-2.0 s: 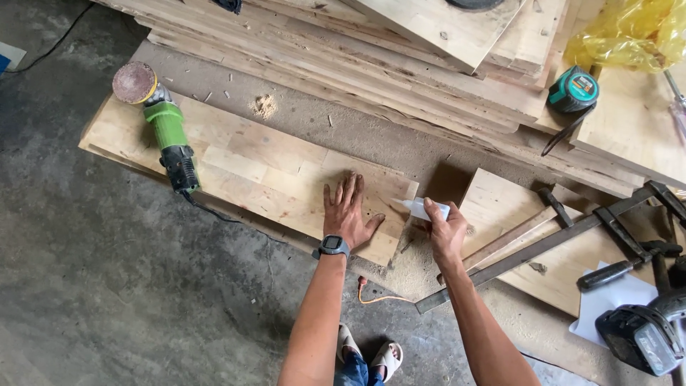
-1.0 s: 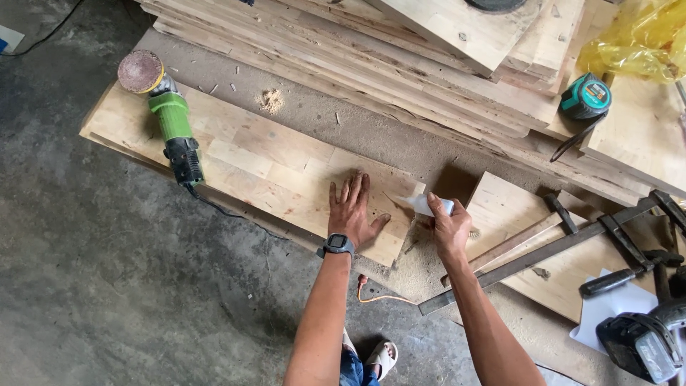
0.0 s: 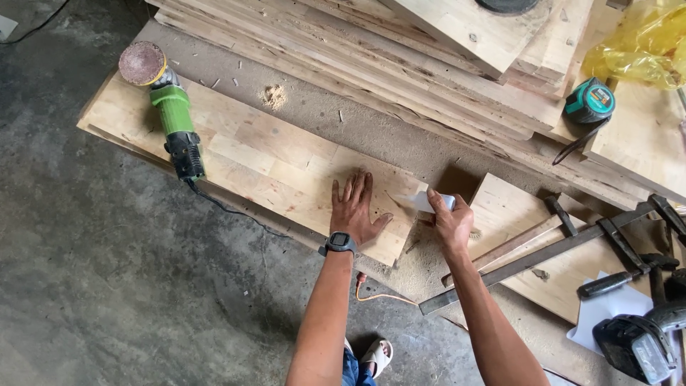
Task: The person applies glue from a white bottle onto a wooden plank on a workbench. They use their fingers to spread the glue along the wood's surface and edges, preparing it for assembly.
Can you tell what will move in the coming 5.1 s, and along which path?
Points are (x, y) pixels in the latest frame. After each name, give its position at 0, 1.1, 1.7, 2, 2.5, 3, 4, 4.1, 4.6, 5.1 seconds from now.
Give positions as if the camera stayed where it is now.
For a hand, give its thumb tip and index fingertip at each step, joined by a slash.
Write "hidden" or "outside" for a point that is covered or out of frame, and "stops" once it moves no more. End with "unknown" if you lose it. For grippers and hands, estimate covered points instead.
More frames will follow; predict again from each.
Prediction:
white glue bottle: (431, 202) (432, 200) (432, 201) (440, 208) (501, 223) (513, 232) (511, 230) stops
left hand: (390, 217)/(369, 176) (391, 217)/(368, 176) (390, 218)/(368, 176) (392, 219)/(370, 177) (363, 177)/(367, 166) (266, 101)/(274, 101) (377, 218)/(370, 215) (377, 214)/(367, 205) (375, 212)/(349, 168) (366, 209)/(351, 169)
right hand: (428, 191)/(435, 203) (427, 188)/(436, 201) (432, 190)/(438, 201) (438, 200)/(441, 202) (480, 224)/(508, 218) (495, 232)/(521, 229) (488, 230)/(515, 226) stops

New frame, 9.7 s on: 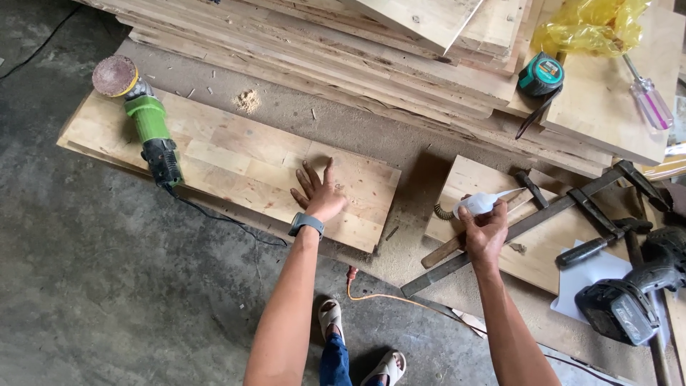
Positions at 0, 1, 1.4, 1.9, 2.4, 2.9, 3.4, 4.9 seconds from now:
white glue bottle: (479, 204) (479, 203) (478, 203) (478, 203) (479, 203) (479, 204) (477, 204) (394, 225)
left hand: (344, 201)/(327, 159) (352, 198)/(329, 157) (347, 203)/(328, 157) (347, 192)/(329, 159) (350, 199)/(328, 158) (354, 201)/(328, 157) (350, 197)/(329, 158) (352, 247)/(331, 183)
right hand: (460, 208)/(483, 200) (461, 209)/(483, 200) (461, 211)/(484, 202) (461, 211)/(484, 202) (461, 209)/(483, 201) (461, 209)/(483, 201) (461, 209)/(484, 201) (385, 218)/(393, 218)

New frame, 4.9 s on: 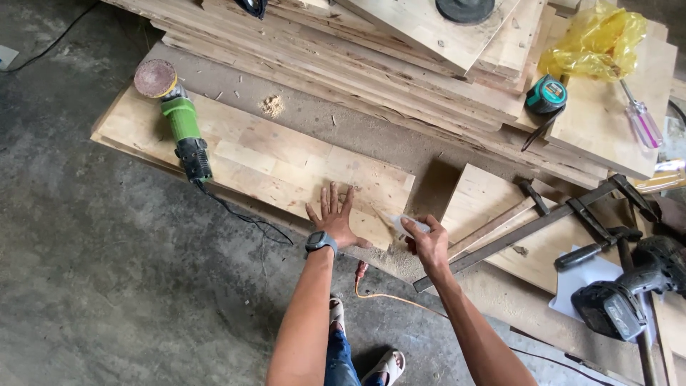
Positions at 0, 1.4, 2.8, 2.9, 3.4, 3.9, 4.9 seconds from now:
white glue bottle: (409, 225) (410, 216) (409, 208) (408, 208) (411, 214) (395, 216) (416, 230)
left hand: (369, 245)/(351, 185) (369, 245)/(350, 186) (368, 244)/(351, 187) (368, 243)/(351, 186) (342, 198)/(346, 189) (263, 113)/(267, 109) (366, 218)/(357, 218)
right hand: (402, 218)/(408, 220) (401, 210)/(409, 218) (399, 202)/(407, 212) (399, 203)/(406, 212) (404, 225)/(411, 211) (379, 218)/(398, 213) (400, 232)/(416, 226)

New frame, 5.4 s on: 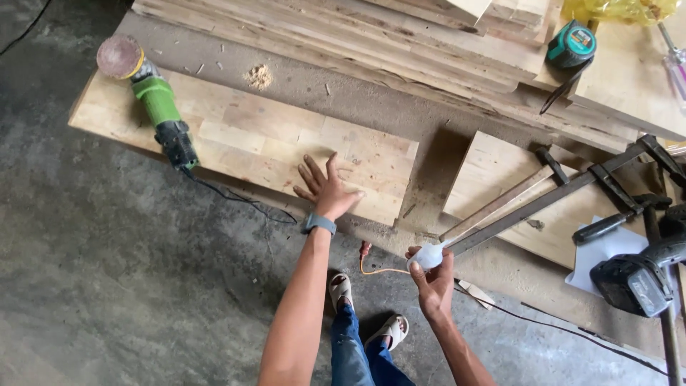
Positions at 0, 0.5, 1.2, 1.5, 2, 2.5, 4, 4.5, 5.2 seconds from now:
white glue bottle: (428, 255) (405, 251) (409, 221) (409, 219) (408, 215) (406, 213) (421, 220) (447, 250) (447, 260)
left hand: (361, 196)/(334, 154) (361, 189)/(335, 153) (352, 177)/(338, 149) (352, 176)/(338, 150) (352, 177)/(338, 150) (352, 175)/(338, 149) (348, 177)/(337, 148) (352, 181)/(333, 149) (361, 188)/(336, 150)
right hand: (412, 264)/(427, 249) (394, 263)/(412, 242) (394, 221)/(408, 217) (398, 218)/(411, 217) (393, 215)/(410, 212) (388, 213)/(405, 211) (411, 217)/(419, 216) (446, 247)/(448, 248) (450, 261)/(451, 263)

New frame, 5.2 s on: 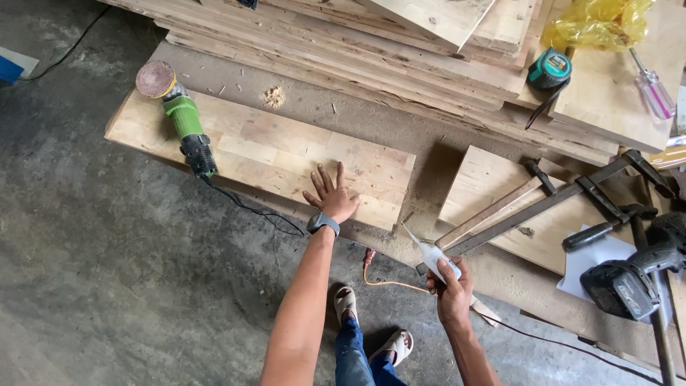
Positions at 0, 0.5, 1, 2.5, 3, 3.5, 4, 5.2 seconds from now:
white glue bottle: (438, 262) (441, 269) (465, 242) hidden (352, 157) (351, 161) stops
green angle grinder with sanding disc: (184, 118) (184, 118) (184, 118) (188, 123) (259, 128) (279, 134) stops
left hand: (361, 196)/(338, 161) (360, 211)/(339, 162) (374, 208)/(339, 161) (218, 143)/(186, 145) (279, 158)/(244, 146) (192, 151)/(169, 135) (208, 132)/(211, 117) (171, 145)/(162, 131)
right hand: (441, 262)/(443, 264) (442, 270)/(443, 271) (454, 253)/(462, 240) unknown

